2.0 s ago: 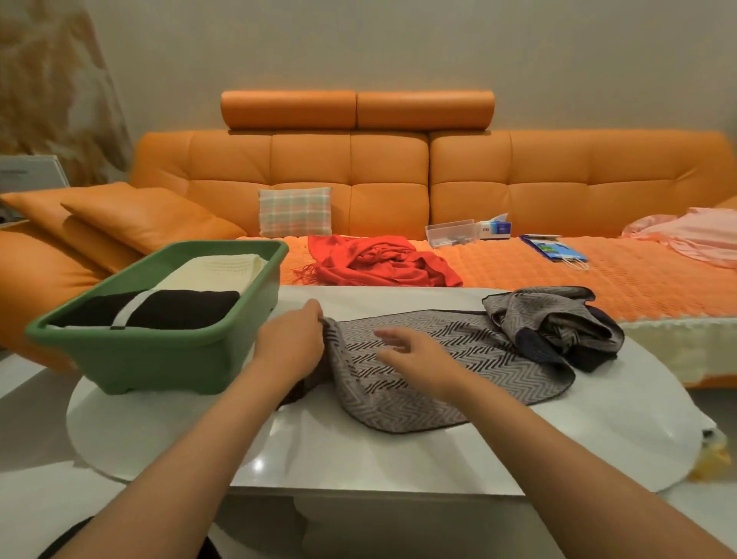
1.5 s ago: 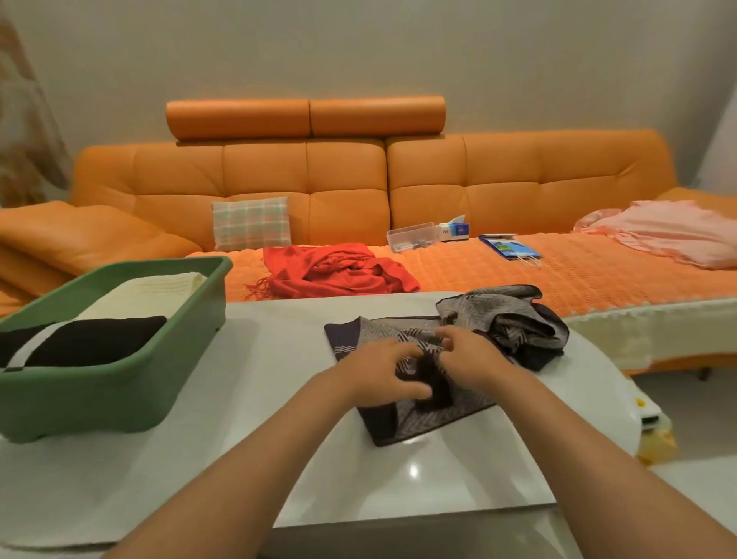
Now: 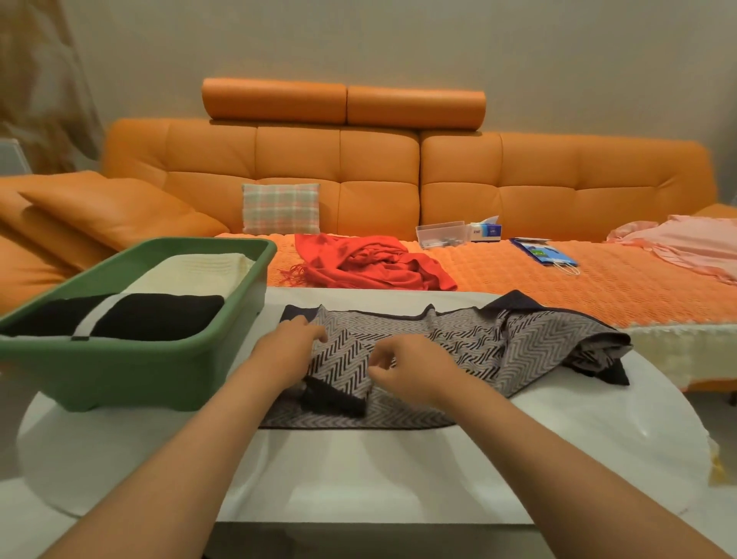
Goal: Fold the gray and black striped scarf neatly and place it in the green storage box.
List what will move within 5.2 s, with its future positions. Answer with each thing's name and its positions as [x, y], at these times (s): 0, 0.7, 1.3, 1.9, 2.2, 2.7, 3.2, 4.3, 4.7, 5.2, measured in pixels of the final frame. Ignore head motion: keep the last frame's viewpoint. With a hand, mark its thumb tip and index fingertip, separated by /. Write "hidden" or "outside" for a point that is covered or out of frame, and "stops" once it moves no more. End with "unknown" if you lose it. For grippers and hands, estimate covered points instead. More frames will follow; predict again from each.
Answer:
gray and black striped scarf: [461, 349] [431, 353] [454, 335] [420, 377] [415, 362] [433, 363] [427, 367] [439, 351] [421, 334] [439, 339]
left hand: [293, 356]/[327, 339] [338, 302]/[344, 302] [330, 339]/[338, 330] [276, 391]/[301, 386] [316, 394]/[313, 401] [309, 312]/[323, 307] [305, 297]/[301, 300] [430, 323]/[434, 316] [485, 371]/[498, 367] [512, 348]/[515, 359]
right hand: [368, 368]/[372, 368] [321, 337]/[342, 308] [385, 327]/[374, 329] [432, 352]/[395, 355] [449, 374]/[427, 393] [420, 316]/[431, 329] [423, 305]/[425, 308] [497, 327]/[483, 326] [578, 347]/[560, 314] [614, 351]/[586, 323]

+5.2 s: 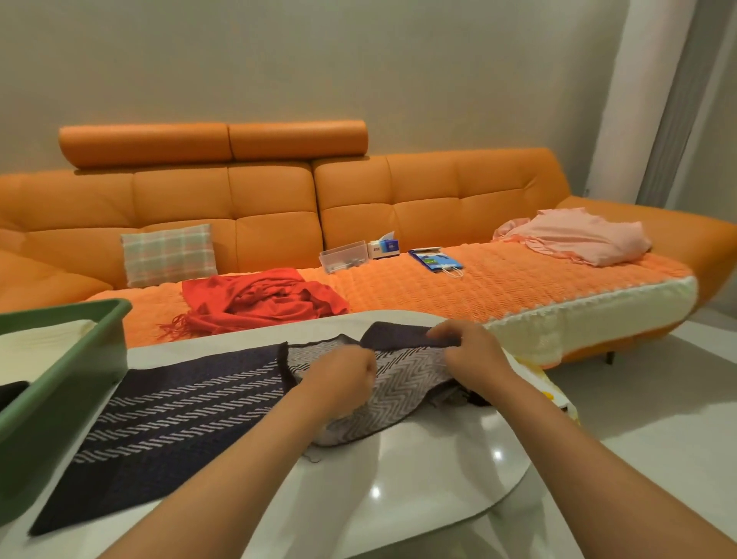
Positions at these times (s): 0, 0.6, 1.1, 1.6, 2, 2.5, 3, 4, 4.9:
gray and black striped scarf: [294, 375] [302, 367] [306, 371] [291, 378] [292, 367] [329, 389] [319, 388] [306, 390] [318, 409]
left hand: [365, 369]/[372, 378] [357, 344]/[377, 340] [380, 376]/[394, 367] [343, 365]/[356, 356] [356, 361]/[365, 354] [319, 345]/[333, 333] [305, 375]/[302, 356] [97, 462]/[99, 437] [289, 348]/[296, 346]
right hand: [451, 352]/[426, 331] [470, 282]/[476, 253] [429, 382]/[411, 356] [419, 347]/[397, 321] [394, 338]/[393, 332] [373, 336]/[359, 304] [343, 373]/[354, 343] [228, 442]/[250, 399] [323, 356]/[316, 359]

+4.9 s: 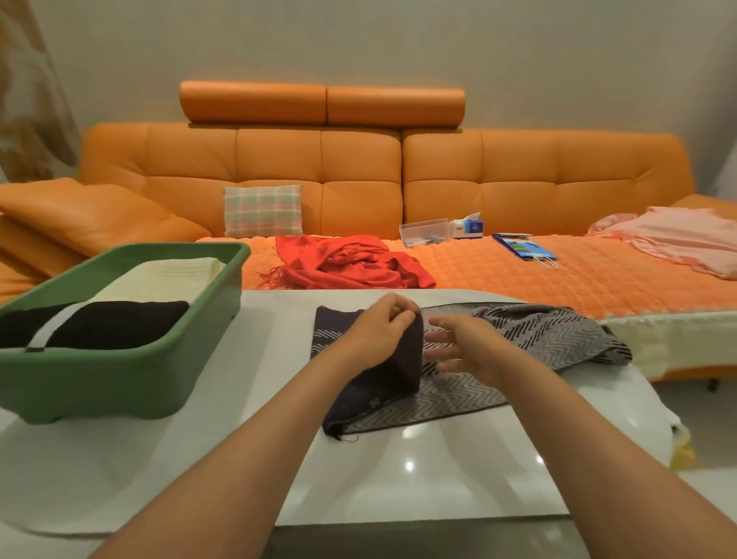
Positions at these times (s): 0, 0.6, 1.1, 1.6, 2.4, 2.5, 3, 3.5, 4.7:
gray and black striped scarf: [432, 375] [409, 336] [405, 345] [396, 350] [375, 366] [372, 370] [424, 357] [427, 351] [436, 356]
left hand: [408, 311]/[414, 310] [359, 372]/[356, 368] [386, 392]/[391, 387] [321, 371]/[330, 368] [270, 376]/[298, 351] [259, 375]/[292, 361] [279, 359]/[295, 356] [293, 341]/[286, 352] [294, 409]/[306, 363]
right hand: [436, 325]/[425, 326] [409, 379]/[392, 346] [440, 371]/[426, 370] [399, 395]/[388, 386] [380, 331]/[381, 343] [383, 337]/[382, 345] [346, 358]/[350, 339] [381, 314]/[382, 313] [377, 353]/[379, 344]

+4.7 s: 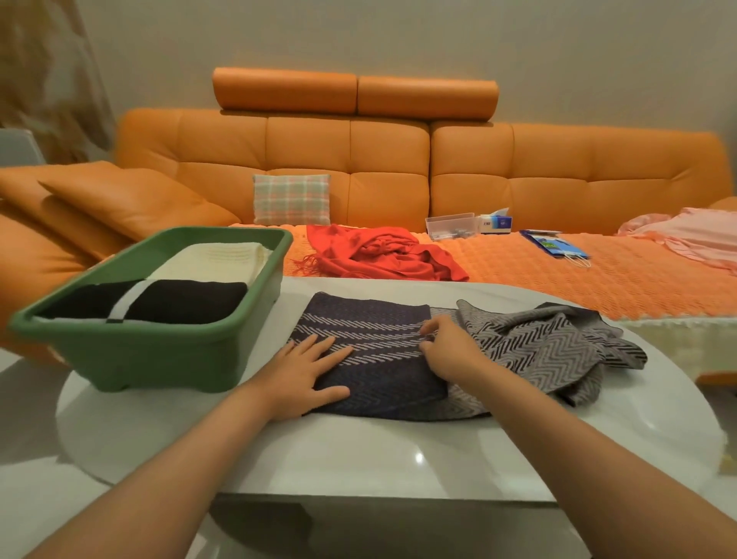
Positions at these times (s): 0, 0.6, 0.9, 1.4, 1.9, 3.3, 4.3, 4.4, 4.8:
gray and black striped scarf: [484, 346] [445, 354] [435, 353] [418, 343] [422, 340] [462, 343] [477, 353] [490, 352] [495, 371]
left hand: [347, 390]/[352, 347] [433, 359]/[433, 331] [409, 357]/[395, 328] [533, 378]/[529, 358] [535, 363]/[528, 346] [329, 395]/[331, 364] [306, 304]/[305, 307] [328, 287]/[330, 291] [455, 288]/[456, 287]
right hand: [423, 341]/[424, 332] [485, 362]/[476, 354] [497, 366]/[488, 342] [547, 377]/[574, 329] [597, 334]/[581, 303] [407, 359]/[395, 355] [347, 381]/[364, 355] [340, 372]/[340, 361] [481, 303]/[463, 314]

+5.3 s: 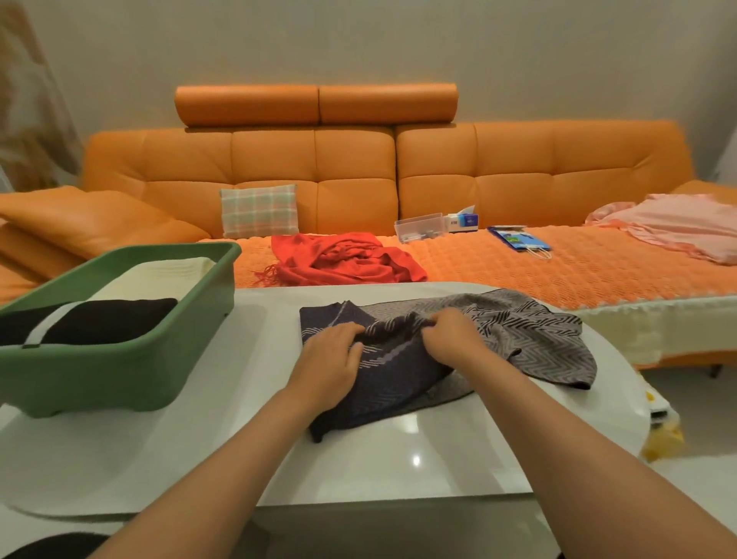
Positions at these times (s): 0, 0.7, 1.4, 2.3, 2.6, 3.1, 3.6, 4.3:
gray and black striped scarf: [432, 363] [400, 355] [408, 348] [396, 376] [396, 362] [423, 344] [390, 357] [365, 353]
left hand: [359, 340]/[364, 327] [312, 359]/[307, 356] [286, 325]/[291, 309] [311, 350]/[312, 333] [319, 380]/[323, 344] [334, 370]/[333, 350] [386, 366]/[388, 349] [468, 329]/[481, 310]
right hand: [428, 334]/[428, 342] [406, 368]/[393, 332] [336, 320]/[345, 319] [389, 338]/[407, 307] [405, 339]/[407, 321] [372, 368]/[379, 338] [420, 366]/[442, 350] [509, 340]/[513, 351]

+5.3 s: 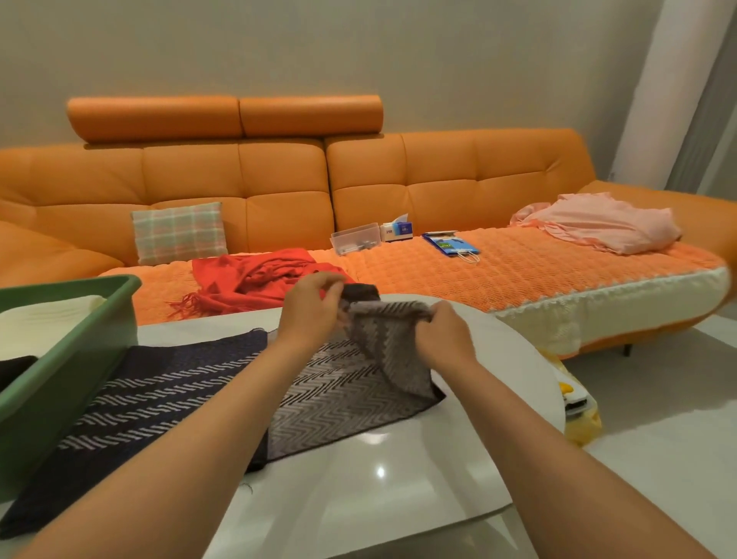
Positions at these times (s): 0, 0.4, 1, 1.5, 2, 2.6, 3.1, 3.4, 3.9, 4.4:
gray and black striped scarf: [305, 386] [314, 366] [307, 372] [301, 378] [315, 379] [309, 391] [311, 410] [388, 385] [365, 374] [303, 385]
left hand: [339, 282]/[347, 275] [399, 387]/[391, 358] [410, 409]/[408, 406] [280, 430]/[278, 389] [149, 447]/[137, 420] [98, 438]/[101, 440] [226, 318]/[220, 328] [370, 329]/[372, 338] [296, 416]/[301, 380] [247, 413]/[238, 400]
right hand: [424, 319]/[425, 316] [447, 357]/[440, 325] [440, 372]/[434, 374] [318, 445]/[312, 449] [222, 441]/[231, 399] [227, 452]/[259, 398] [297, 349]/[302, 346] [388, 325]/[380, 342] [376, 379]/[380, 375] [327, 421]/[310, 411]

